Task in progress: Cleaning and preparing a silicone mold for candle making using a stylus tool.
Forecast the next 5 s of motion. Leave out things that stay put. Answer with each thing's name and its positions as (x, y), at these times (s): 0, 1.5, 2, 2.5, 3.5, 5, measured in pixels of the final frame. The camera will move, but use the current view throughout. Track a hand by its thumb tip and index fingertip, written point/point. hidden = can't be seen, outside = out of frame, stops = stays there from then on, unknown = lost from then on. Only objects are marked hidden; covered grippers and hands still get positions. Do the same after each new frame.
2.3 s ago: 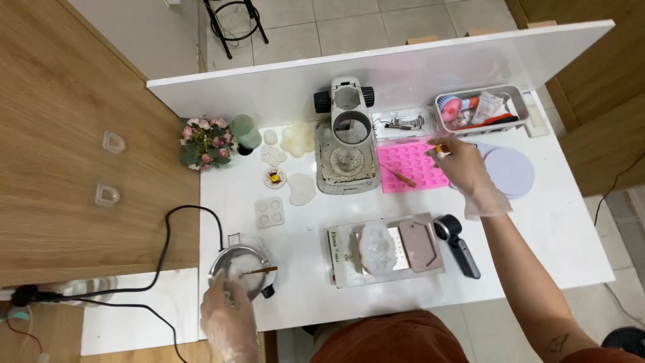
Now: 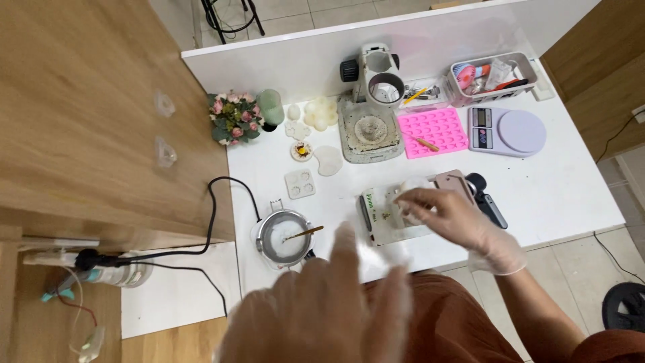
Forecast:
translucent white silicone candle mold: (415, 200) (428, 191) (432, 189) (428, 186) (422, 183) (418, 182)
wooden-handled needle stylus: (424, 143) (506, 131) (485, 193) (459, 185) (457, 183) (443, 179)
right hand: (408, 208)/(398, 199) (504, 130)/(500, 134) (490, 193)/(489, 195) (462, 186)/(467, 190) (459, 185)/(464, 191) (447, 192)/(456, 189)

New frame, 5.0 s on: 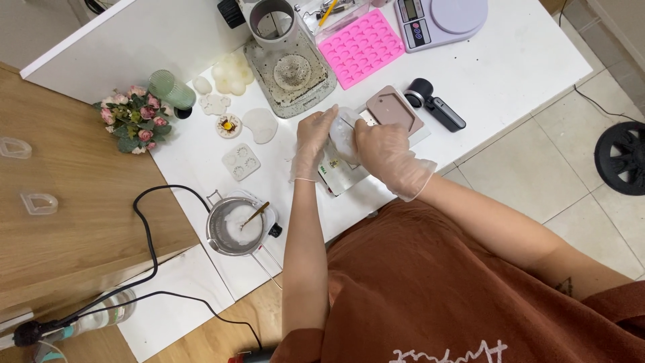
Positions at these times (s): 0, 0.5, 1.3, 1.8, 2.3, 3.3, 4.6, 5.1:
translucent white silicone candle mold: (345, 134) (343, 134) (342, 133) (341, 130) (341, 127) (341, 128) (387, 63) (425, 21)
wooden-handled needle stylus: (356, 129) (353, 131) (350, 132) (346, 130) (344, 127) (343, 124) (395, 59) (437, 70)
left hand: (335, 107)/(335, 122) (333, 107)/(336, 120) (326, 109)/(334, 119) (325, 109)/(332, 120) (325, 109)/(333, 123) (331, 111)/(336, 104) (367, 56)/(350, 39) (436, 40)/outside
right hand: (363, 144)/(372, 137) (367, 155)/(371, 142) (361, 153)/(368, 144) (376, 165)/(360, 138) (368, 165)/(357, 139) (342, 134)/(359, 141) (397, 70)/(414, 63) (418, 71)/(436, 58)

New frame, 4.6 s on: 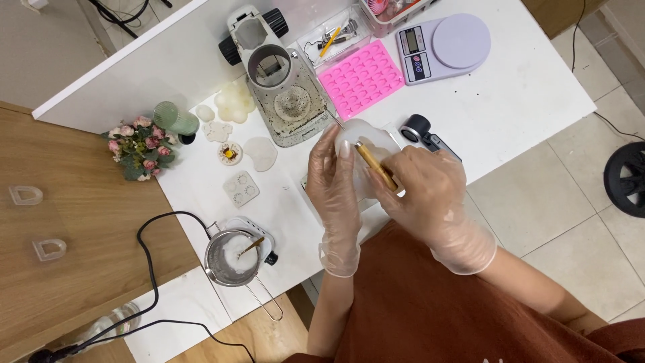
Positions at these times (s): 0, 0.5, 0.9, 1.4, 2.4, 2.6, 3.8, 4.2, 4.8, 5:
translucent white silicone candle mold: (367, 154) (390, 157) (414, 152) (391, 157) (388, 151) (388, 151) (382, 150) (390, 142) (377, 143) (392, 135)
wooden-handled needle stylus: (371, 162) (410, 176) (427, 171) (399, 154) (397, 162) (399, 162) (382, 151) (401, 153) (385, 148) (395, 160)
left hand: (347, 149)/(333, 128) (401, 173)/(361, 132) (426, 169)/(398, 130) (378, 151)/(370, 130) (367, 132)/(373, 128) (364, 132)/(370, 127) (371, 148)/(363, 129) (395, 149)/(370, 113) (379, 141)/(354, 116) (403, 146)/(353, 104)
right hand: (372, 172)/(388, 169) (392, 176)/(409, 165) (418, 169)/(425, 169) (398, 160)/(423, 172) (393, 165)/(411, 176) (396, 164)/(413, 180) (390, 144)/(378, 165) (403, 162)/(395, 176) (391, 155)/(401, 180) (401, 163)/(400, 185)

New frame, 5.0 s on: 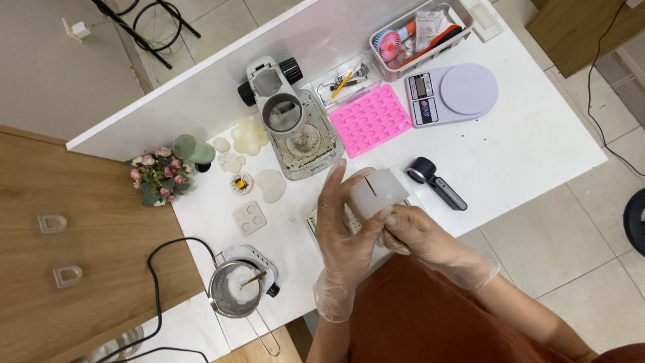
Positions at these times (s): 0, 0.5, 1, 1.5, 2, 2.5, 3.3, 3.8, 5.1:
translucent white silicone candle mold: (376, 196) (373, 175) (383, 126) (426, 137) (475, 166) (505, 210) (532, 252) (475, 173) (503, 227)
wooden-handled needle stylus: (384, 212) (401, 205) (429, 204) (623, 122) outside (642, 178) outside (577, 138) (638, 74)
left hand: (386, 206)/(340, 164) (393, 186)/(340, 151) (412, 167)/(352, 113) (451, 169)/(392, 109) (487, 195)/(460, 140) (521, 240)/(495, 180) (545, 301)/(526, 227) (493, 166)/(472, 116) (457, 147)/(444, 151)
right hand: (390, 215)/(389, 236) (394, 215)/(391, 229) (427, 216)/(427, 231) (597, 137)/(591, 87) outside (557, 234)/(591, 194) (618, 288)/(622, 248) (487, 161)/(548, 154) (508, 144)/(591, 148)

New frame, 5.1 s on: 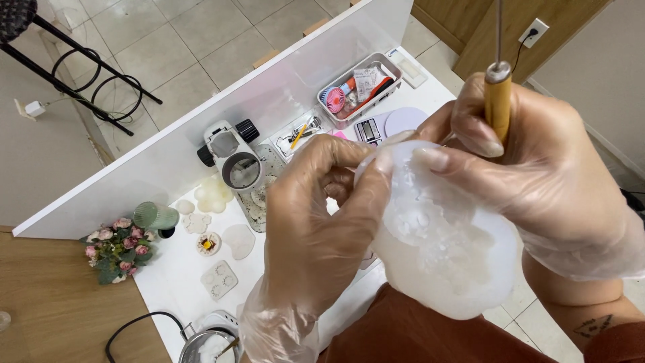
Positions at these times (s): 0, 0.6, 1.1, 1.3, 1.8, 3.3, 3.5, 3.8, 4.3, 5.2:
translucent white silicone candle mold: (438, 230) (418, 217) (443, 227) (379, 203) (231, 196) (218, 220) (230, 223) (238, 233) (231, 239) (232, 238)
wooden-handled needle stylus: (498, 96) (453, 85) (479, 76) (403, 72) (209, 115) (347, 179) (346, 204) (330, 212) (323, 214) (327, 210)
left hand: (386, 168)/(378, 173) (373, 140)/(377, 142) (381, 139)/(373, 164) (332, 139)/(334, 144) (180, 162)/(182, 154) (147, 143)/(170, 174) (164, 144)/(186, 175) (176, 153)/(193, 186) (166, 157)/(184, 192) (172, 156)/(187, 187)
right hand: (427, 160)/(486, 154) (413, 156)/(454, 140) (417, 150)/(474, 138) (365, 147)/(411, 125) (205, 152)/(224, 132) (339, 173)/(360, 182) (332, 216)/(355, 209) (317, 229)/(345, 224) (309, 232)/(334, 223) (312, 228)/(337, 216)

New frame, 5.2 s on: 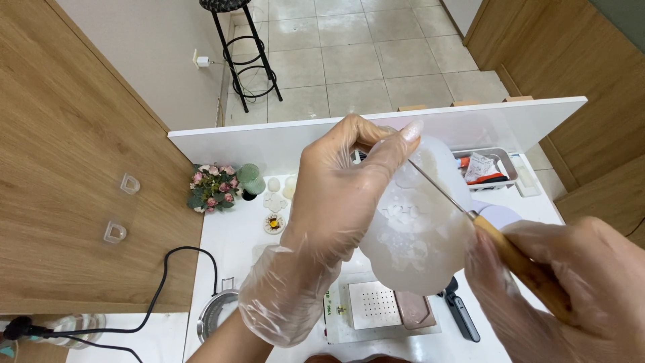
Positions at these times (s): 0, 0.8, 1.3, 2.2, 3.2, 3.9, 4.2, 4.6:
translucent white silicone candle mold: (415, 215) (417, 213) (401, 186) (487, 221) (527, 242) (505, 247) (506, 258) (508, 260)
wooden-handled needle stylus: (494, 236) (495, 234) (444, 227) hidden hidden (503, 282) hidden hidden
left hand: (415, 136)/(402, 162) (417, 137)/(403, 161) (395, 157)/(379, 138) (521, 255)/(468, 179) (557, 280)/(515, 207) (551, 325)/(541, 216) (547, 298)/(543, 238) (545, 287)/(547, 236)
right hand: (471, 243)/(500, 245) (470, 247)/(501, 249) (440, 225)/(453, 222) (431, 260)/(473, 255) (466, 278)/(494, 276) (468, 286)/(482, 263) (540, 295)/(453, 259) (470, 288)/(496, 270)

